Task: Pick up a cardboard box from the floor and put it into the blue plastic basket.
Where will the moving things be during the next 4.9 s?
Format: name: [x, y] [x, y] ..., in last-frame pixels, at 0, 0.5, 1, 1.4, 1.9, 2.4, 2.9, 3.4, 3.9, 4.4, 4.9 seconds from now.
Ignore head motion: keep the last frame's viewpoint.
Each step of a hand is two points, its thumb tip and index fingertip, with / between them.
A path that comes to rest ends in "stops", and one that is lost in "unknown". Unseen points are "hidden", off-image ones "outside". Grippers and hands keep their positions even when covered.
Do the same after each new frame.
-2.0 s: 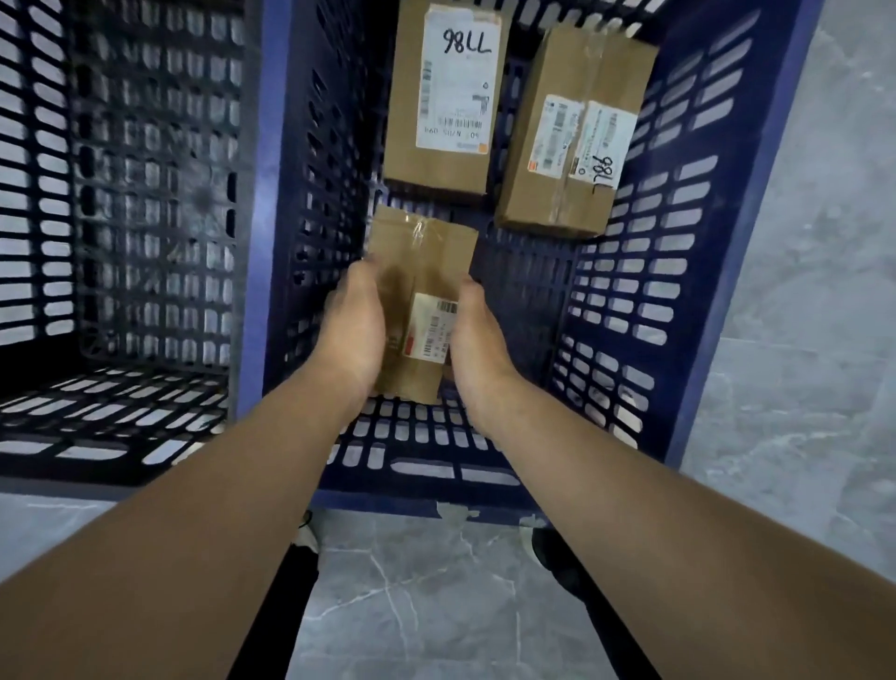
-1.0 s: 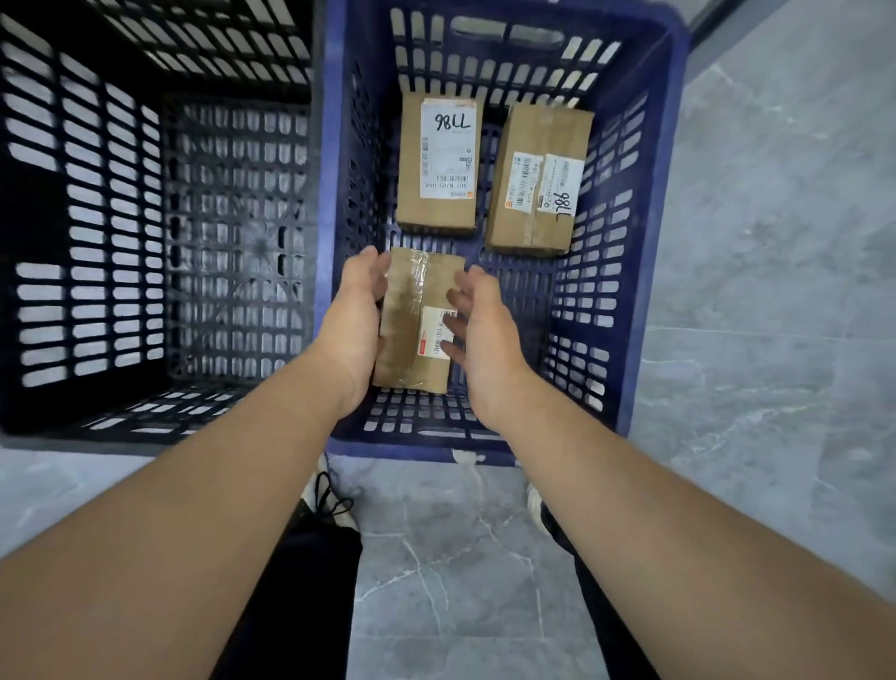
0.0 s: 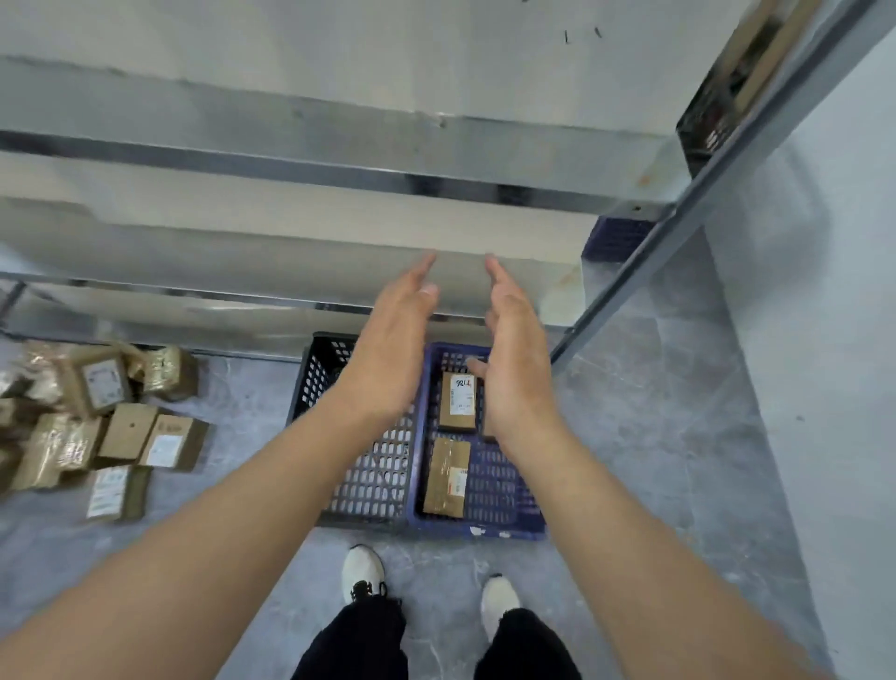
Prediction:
small cardboard box marked 3644: [174, 442] [174, 442] [174, 442] [174, 442] [174, 442] [174, 442] [174, 442] [174, 442] [176, 440] [183, 443] [156, 423]

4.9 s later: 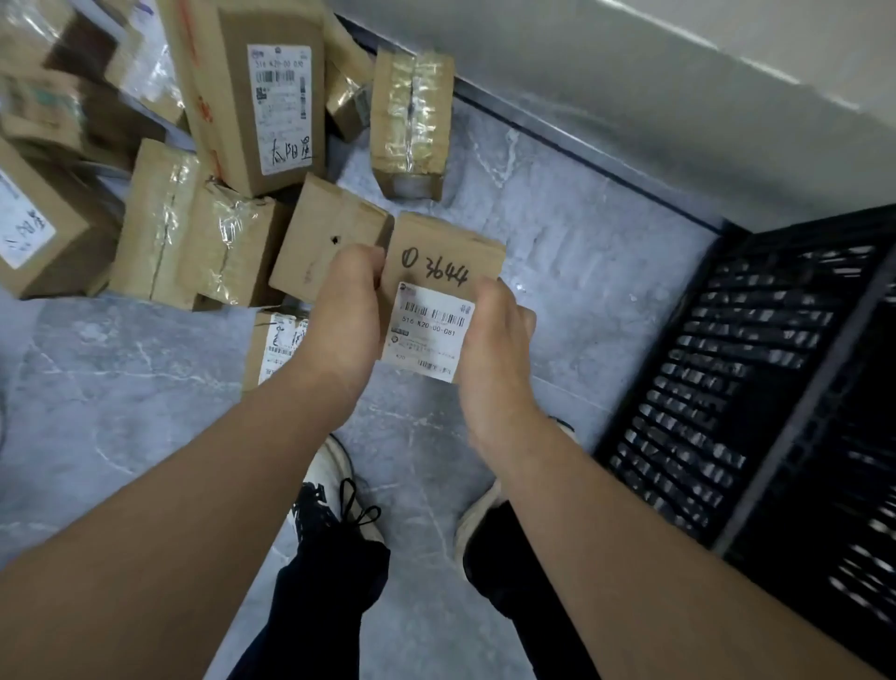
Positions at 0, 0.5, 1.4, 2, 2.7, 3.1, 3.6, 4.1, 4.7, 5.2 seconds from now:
small cardboard box marked 3644: [437, 297] hidden hidden hidden hidden hidden hidden hidden outside outside

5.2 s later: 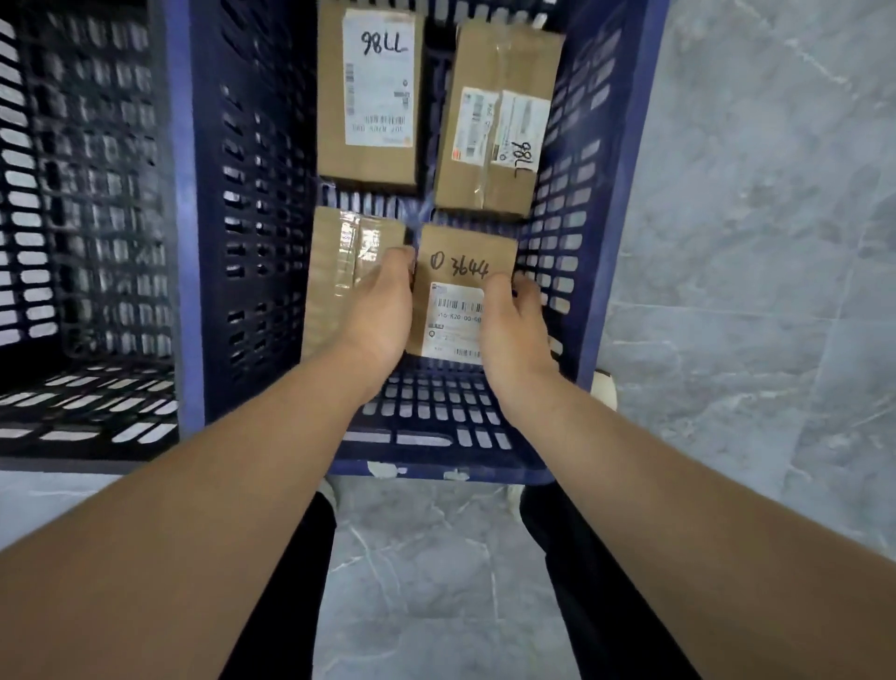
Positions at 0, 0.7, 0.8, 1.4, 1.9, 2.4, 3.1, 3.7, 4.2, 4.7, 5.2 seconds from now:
small cardboard box marked 3644: [459, 294] [471, 311] stops
left hand: [402, 250]/[442, 277] [451, 265]/[480, 283] [458, 243]/[494, 260] unknown
right hand: [496, 288]/[496, 285] [502, 268]/[480, 273] [510, 253]/[477, 268] unknown

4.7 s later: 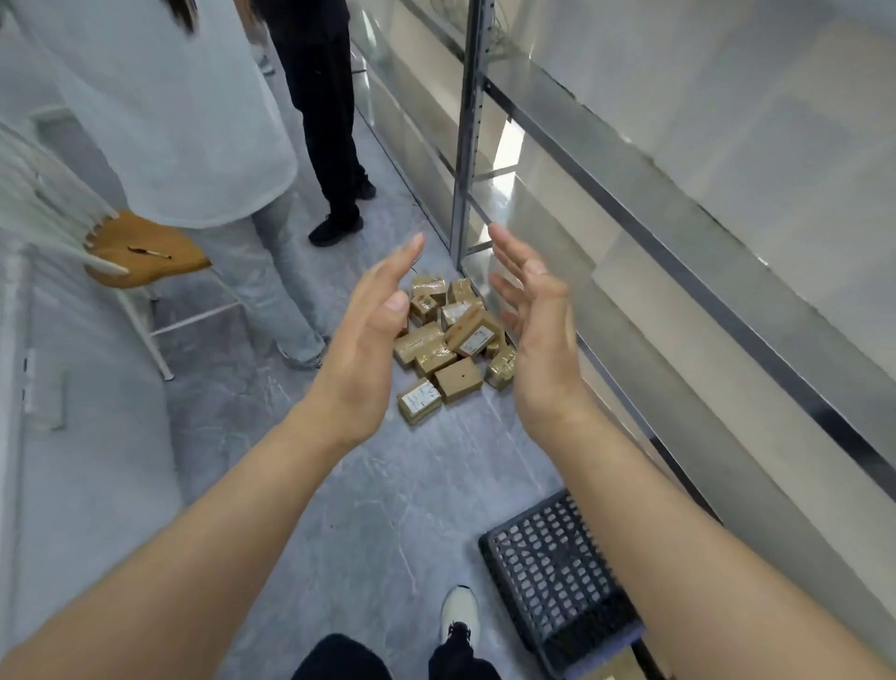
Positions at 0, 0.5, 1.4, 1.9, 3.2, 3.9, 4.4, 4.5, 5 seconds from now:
cardboard box with torn label and small hole: [458, 379] [458, 379] [458, 379] [458, 375] [477, 326] [489, 251] [536, 176] [550, 159] [584, 203]
left hand: [401, 288]/[422, 236] [399, 207]/[414, 196] [437, 337]/[446, 337] [442, 356]/[449, 364] [455, 295]/[460, 301] [472, 202]/[480, 209] [500, 97]/[530, 105] [516, 58]/[546, 72] [582, 63]/[569, 71]
right hand: [533, 262]/[491, 221] [462, 208]/[446, 198] [467, 328]/[461, 328] [469, 351]/[472, 355] [503, 324]/[499, 329] [493, 246]/[487, 255] [527, 153]/[566, 172] [545, 129]/[581, 155] [546, 119]/[606, 201]

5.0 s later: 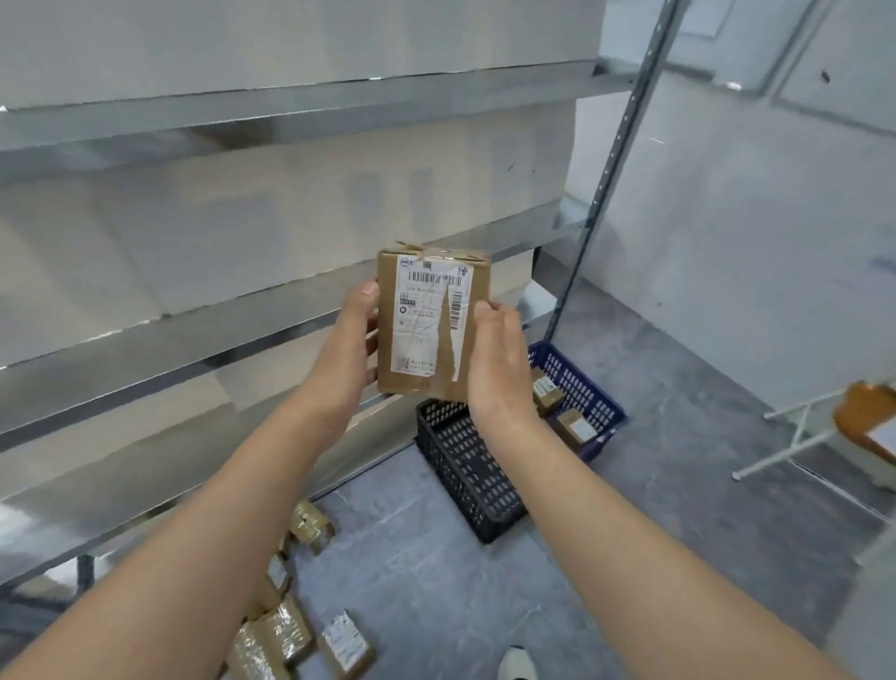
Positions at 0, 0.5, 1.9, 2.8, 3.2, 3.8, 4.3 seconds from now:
cardboard box with torn label and small hole: [433, 322] [617, 314] [632, 260] [550, 354] [533, 380] [526, 386] [538, 374]
left hand: [370, 280]/[418, 281] [588, 270]/[593, 274] [611, 251]/[608, 261] [542, 359]/[558, 354] [529, 379]/[534, 378] [523, 386]/[527, 386] [539, 344]/[528, 351]
right hand: [481, 298]/[468, 301] [676, 293]/[637, 305] [649, 247]/[632, 256] [558, 345]/[546, 355] [541, 378]/[539, 382] [537, 384]/[532, 381] [545, 343]/[536, 355]

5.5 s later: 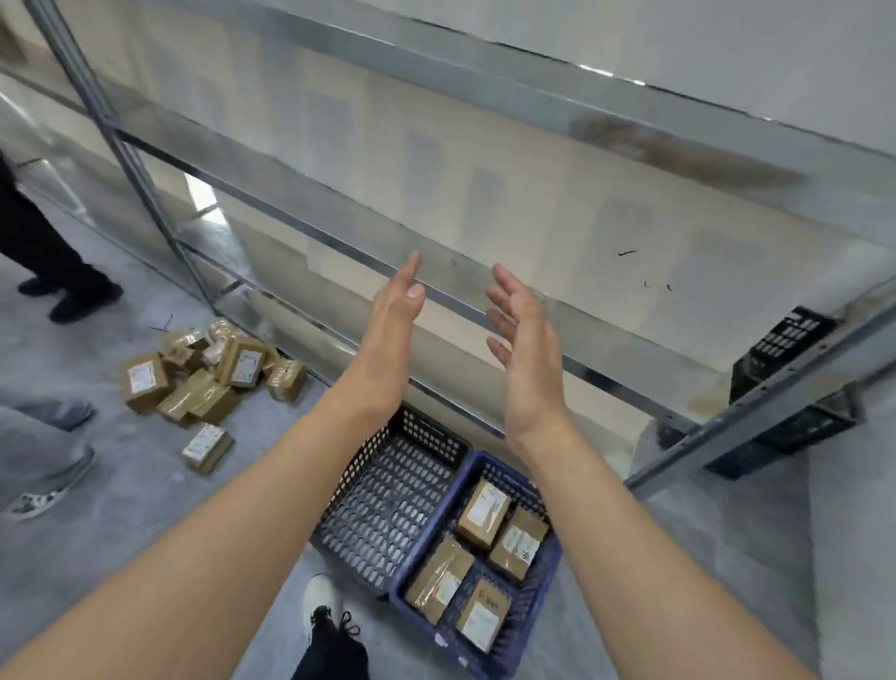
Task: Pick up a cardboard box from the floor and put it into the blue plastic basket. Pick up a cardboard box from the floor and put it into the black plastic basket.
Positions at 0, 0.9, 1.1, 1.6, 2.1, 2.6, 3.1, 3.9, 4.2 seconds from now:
tall cardboard box with red print and handwritten label: [242, 363] [242, 363] [242, 363] [242, 363] [242, 363] [242, 363] [248, 357] [231, 347] [213, 332]
left hand: [417, 285]/[421, 247] outside outside outside/[25, 195] [96, 222]/[114, 221] [181, 292]/[192, 293] [222, 335]/[228, 346] [196, 326]/[208, 326] [171, 310]/[183, 313]
right hand: [515, 292]/[494, 261] outside outside [99, 209]/[82, 208] [156, 224]/[151, 227] [214, 291]/[213, 297] [254, 343]/[253, 353] [234, 331]/[238, 331] [213, 315]/[217, 309]

